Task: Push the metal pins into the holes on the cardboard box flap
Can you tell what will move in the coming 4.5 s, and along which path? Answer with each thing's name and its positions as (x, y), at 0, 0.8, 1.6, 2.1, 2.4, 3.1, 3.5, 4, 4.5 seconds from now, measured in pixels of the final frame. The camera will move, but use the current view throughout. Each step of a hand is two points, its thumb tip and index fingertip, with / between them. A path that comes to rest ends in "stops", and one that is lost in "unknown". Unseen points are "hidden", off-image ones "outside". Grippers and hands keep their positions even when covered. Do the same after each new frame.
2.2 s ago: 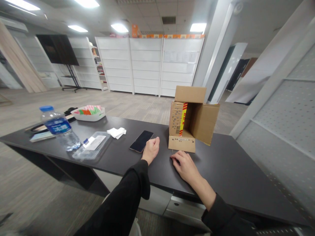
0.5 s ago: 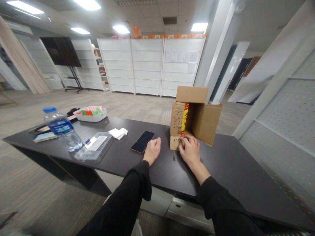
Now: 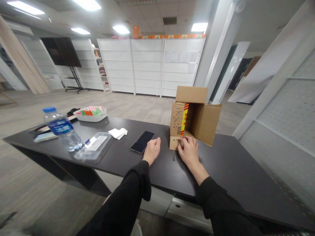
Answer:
metal pin: (180, 141) (180, 141) (180, 140) (180, 140) (180, 140) (182, 141) (181, 143) (177, 153) (175, 157)
right hand: (181, 144)/(179, 140) (181, 144)/(179, 141) (181, 143)/(180, 141) (181, 142)/(180, 141) (181, 142)/(180, 141) (183, 142)/(183, 141) (183, 143)/(181, 141) (181, 156)/(179, 157) (177, 162)/(174, 163)

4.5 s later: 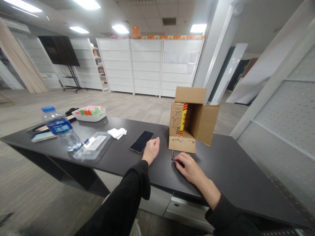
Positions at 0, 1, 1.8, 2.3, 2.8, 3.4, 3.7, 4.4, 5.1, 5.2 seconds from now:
right hand: (177, 162)/(174, 163) (175, 160)/(173, 160) (174, 160)/(171, 158) (173, 160)/(170, 159) (174, 160)/(170, 159) (175, 158)/(172, 158) (181, 152)/(178, 151) (181, 143)/(179, 140) stops

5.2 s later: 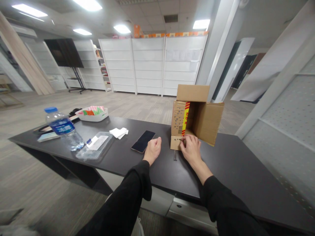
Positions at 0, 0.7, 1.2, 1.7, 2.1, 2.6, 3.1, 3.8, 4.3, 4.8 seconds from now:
metal pin: (183, 140) (183, 139) (184, 144) (183, 155) (178, 155) stops
right hand: (183, 142)/(181, 140) (184, 139)/(183, 139) (183, 144)/(183, 144) (185, 159)/(184, 160) (183, 161)/(180, 161) (181, 162)/(178, 163) (180, 162)/(177, 163) (179, 161)/(176, 162) (177, 161)/(172, 159) (177, 160)/(172, 158)

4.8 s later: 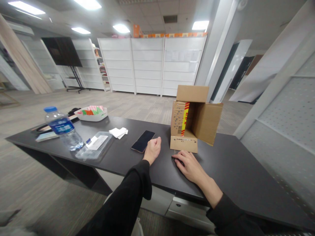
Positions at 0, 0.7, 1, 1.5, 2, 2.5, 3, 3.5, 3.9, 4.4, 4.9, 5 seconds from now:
right hand: (176, 160)/(172, 158) (176, 159)/(172, 157) (177, 159)/(173, 156) (186, 147)/(184, 146) (185, 142)/(183, 140) stops

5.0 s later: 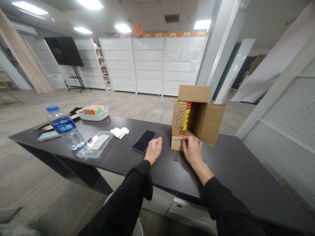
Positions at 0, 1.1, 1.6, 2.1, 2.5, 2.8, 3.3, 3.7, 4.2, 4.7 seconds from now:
metal pin: (185, 140) (185, 150) (179, 156) stops
right hand: (185, 141)/(184, 141) (186, 153)/(185, 156) (181, 161)/(180, 162) (181, 162)/(177, 162) (181, 161)/(176, 161) (180, 161)/(175, 160) (181, 161)/(176, 160) (182, 159)/(179, 157) (187, 143)/(185, 141) (187, 142)/(185, 139)

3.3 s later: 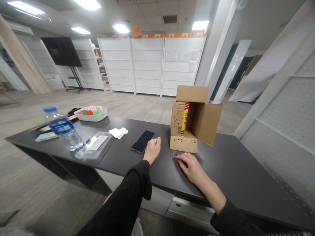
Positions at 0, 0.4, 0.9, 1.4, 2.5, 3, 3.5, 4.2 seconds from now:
left hand: (160, 137)/(155, 146) (160, 137)/(155, 145) (160, 137)/(155, 146) (160, 137)/(155, 146) (165, 141)/(160, 150) (174, 140)/(171, 147) (183, 134)/(180, 138) (181, 134)/(176, 140)
right hand: (179, 161)/(175, 160) (181, 158)/(177, 157) (186, 142)/(183, 141) stops

